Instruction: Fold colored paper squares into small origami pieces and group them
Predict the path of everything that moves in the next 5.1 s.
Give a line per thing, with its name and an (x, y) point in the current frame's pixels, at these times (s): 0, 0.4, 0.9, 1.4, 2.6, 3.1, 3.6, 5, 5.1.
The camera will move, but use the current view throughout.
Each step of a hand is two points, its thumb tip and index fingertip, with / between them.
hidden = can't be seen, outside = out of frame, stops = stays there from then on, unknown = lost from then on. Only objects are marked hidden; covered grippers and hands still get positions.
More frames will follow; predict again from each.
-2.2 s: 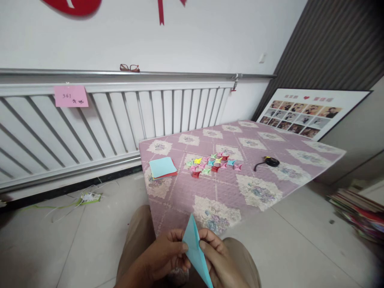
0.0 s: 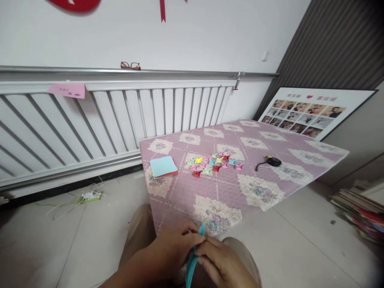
light blue folded origami paper: (194, 256) (194, 255) (195, 258) (197, 261) (198, 265) (208, 244) (209, 248) (210, 243) (209, 245)
left hand: (198, 252)/(206, 247) (193, 251)/(200, 258) (194, 256)/(205, 258) (192, 258)/(197, 261) (189, 273)/(192, 285) (189, 247)/(195, 219) (197, 249)/(205, 249) (200, 250)/(202, 263) (200, 252)/(200, 263)
right hand: (199, 256)/(194, 262) (199, 260)/(197, 267) (200, 261)/(198, 269) (201, 267)/(198, 273) (206, 285)/(205, 283) (206, 256)/(216, 265) (200, 265)/(199, 264) (205, 257)/(196, 267) (203, 259)/(196, 268)

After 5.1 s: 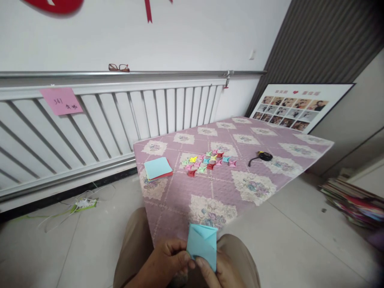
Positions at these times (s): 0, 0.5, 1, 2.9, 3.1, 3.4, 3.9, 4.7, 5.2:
light blue folded origami paper: (202, 245) (200, 243) (197, 244) (196, 248) (197, 251) (198, 250) (196, 241) (194, 271) (194, 263)
right hand: (197, 260)/(191, 270) (201, 251)/(200, 267) (203, 245)/(204, 256) (205, 233)/(208, 243) (204, 233)/(203, 229) (205, 231)/(207, 245) (205, 227)/(205, 240) (195, 251)/(195, 253) (194, 240)/(200, 250)

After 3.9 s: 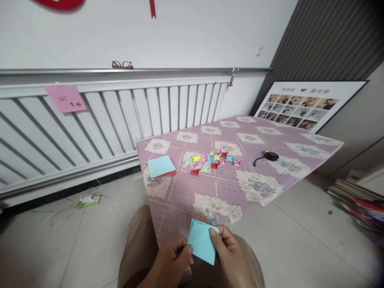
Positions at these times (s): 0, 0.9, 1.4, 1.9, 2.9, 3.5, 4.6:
light blue folded origami paper: (202, 241) (201, 272) (200, 264) (199, 257) (194, 258) (190, 259) (194, 256)
left hand: (194, 245)/(189, 261) (183, 262)/(180, 271) (183, 255)/(181, 263) (183, 249)/(180, 250) (183, 236)/(181, 243) (180, 237)/(181, 245) (187, 242)/(183, 246)
right hand: (211, 228)/(211, 240) (201, 251)/(201, 253) (200, 241)/(207, 250) unknown

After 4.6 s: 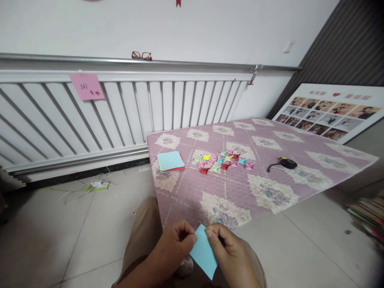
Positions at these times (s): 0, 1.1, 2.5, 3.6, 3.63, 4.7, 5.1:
light blue folded origami paper: (203, 251) (197, 247) (196, 244) (198, 246) (198, 245) (198, 237) (199, 237)
left hand: (196, 237)/(192, 240) (191, 228)/(185, 233) (187, 230)/(184, 236) (193, 227)/(191, 235) (192, 226)/(190, 234) (191, 223)/(186, 233) (191, 223)/(186, 233)
right hand: (207, 228)/(209, 242) (204, 237)/(205, 236) (205, 241)/(209, 242) (208, 235)/(204, 225) (208, 236)/(203, 225) (207, 238)/(207, 229) (206, 240)/(204, 238)

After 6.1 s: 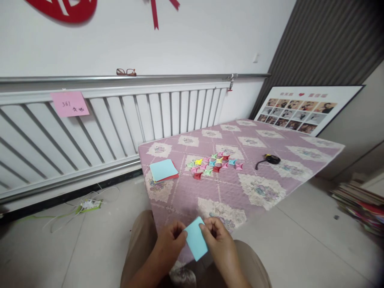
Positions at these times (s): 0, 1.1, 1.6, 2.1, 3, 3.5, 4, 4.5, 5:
light blue folded origami paper: (197, 238) (189, 215) stops
left hand: (186, 232)/(185, 237) (188, 227)/(193, 225) (189, 236)/(194, 223) (188, 234)/(194, 223) (189, 237)/(194, 222) (189, 243)/(191, 223) (188, 242)/(192, 222) (188, 241)/(185, 216) (182, 214)/(181, 211)
right hand: (201, 224)/(204, 228) (194, 208)/(190, 207) (204, 207)/(201, 207) (200, 217)/(200, 214) (189, 235)/(186, 210) (189, 231)/(189, 207) (200, 215)/(199, 205) (194, 213)/(194, 213) (195, 212)/(193, 205)

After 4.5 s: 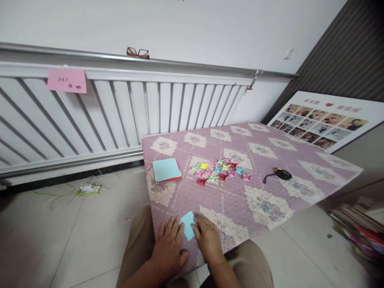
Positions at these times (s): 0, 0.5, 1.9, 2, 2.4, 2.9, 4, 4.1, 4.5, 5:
left hand: (185, 252)/(185, 224) (182, 222)/(181, 219) (183, 217)/(186, 218) (183, 217)/(186, 219) (182, 220)/(185, 220) (182, 221)/(182, 223) (183, 221)/(184, 224) (181, 222)/(183, 225) stops
right hand: (195, 224)/(194, 223) (196, 223)/(194, 215) (195, 224)/(194, 215) (196, 224)/(194, 218) (196, 224)/(195, 225) (198, 226)/(196, 227) (195, 225)/(195, 228) (198, 226)/(197, 231) stops

